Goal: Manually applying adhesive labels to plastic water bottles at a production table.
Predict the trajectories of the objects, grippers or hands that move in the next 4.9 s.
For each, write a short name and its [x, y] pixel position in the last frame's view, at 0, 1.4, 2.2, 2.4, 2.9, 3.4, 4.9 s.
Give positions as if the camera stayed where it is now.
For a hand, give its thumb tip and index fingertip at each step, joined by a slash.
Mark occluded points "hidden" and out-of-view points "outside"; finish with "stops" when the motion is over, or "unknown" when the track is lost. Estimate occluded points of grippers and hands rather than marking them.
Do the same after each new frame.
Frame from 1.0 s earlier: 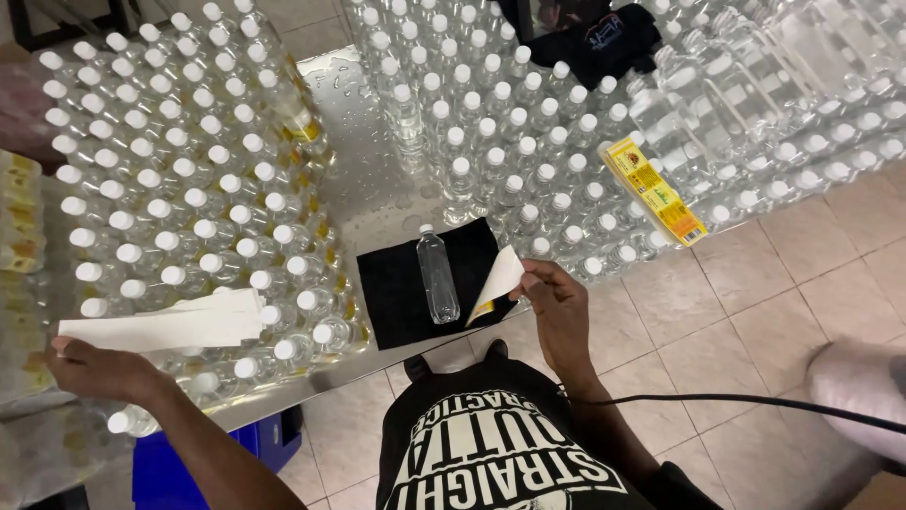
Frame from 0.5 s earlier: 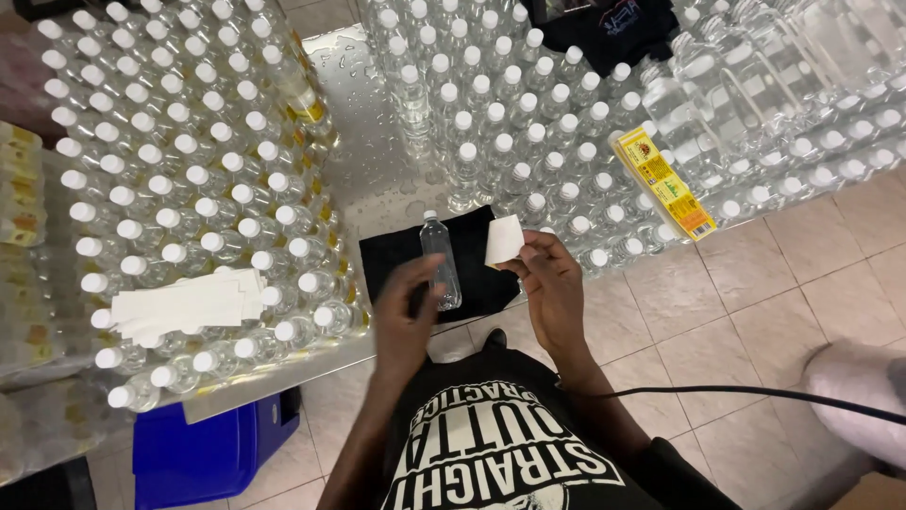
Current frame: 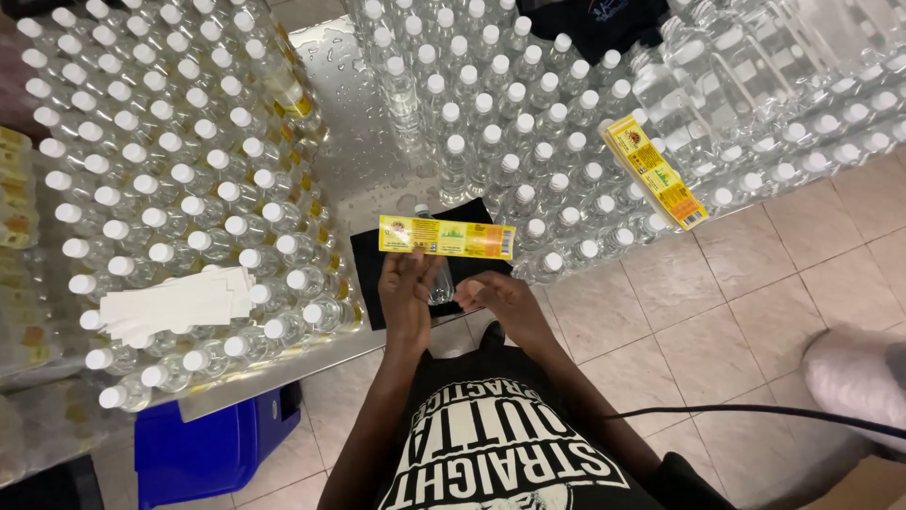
clear plastic water bottle: [435, 264] [435, 264] [435, 264] [435, 264] [427, 251] [386, 263] [489, 247]
yellow adhesive label: [446, 238] [434, 277] [435, 279] [436, 279] [434, 269] [432, 274] [450, 254]
left hand: [419, 254]/[413, 242] [412, 278]/[408, 287] [418, 280]/[413, 291] [420, 279]/[416, 291] [419, 274]/[412, 281] [363, 233]/[345, 218] [502, 277]/[441, 198]
right hand: [470, 283]/[459, 281] [453, 276]/[457, 277] [453, 281]/[456, 281] [450, 284]/[453, 281] [441, 273]/[449, 264] [432, 302]/[443, 260] [477, 267]/[495, 229]

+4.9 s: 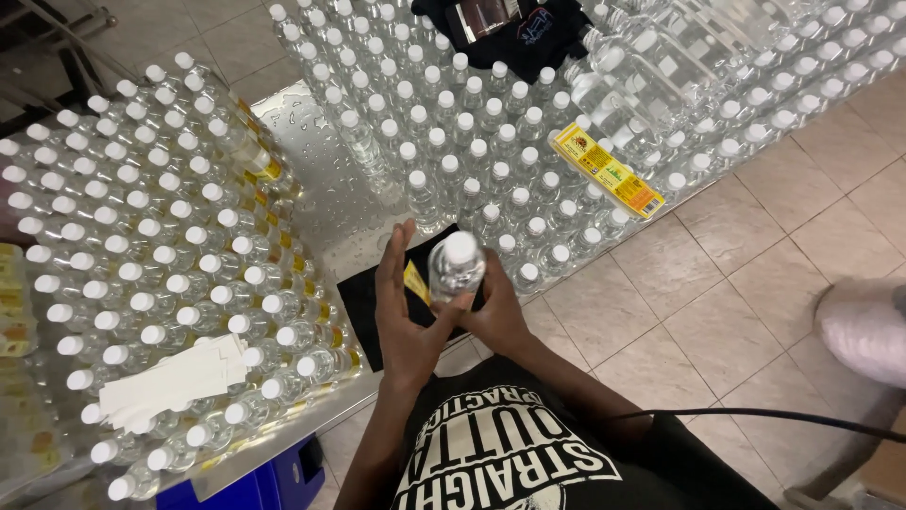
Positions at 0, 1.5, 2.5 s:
clear plastic water bottle: [456, 269] [342, 217] [268, 169]
yellow adhesive label: [420, 283] [349, 244] [276, 189]
left hand: [470, 296]/[400, 233] [422, 367]/[416, 349] [387, 378]/[393, 361]
right hand: [450, 291]/[462, 251] [326, 238]/[351, 184] [281, 189]/[279, 148]

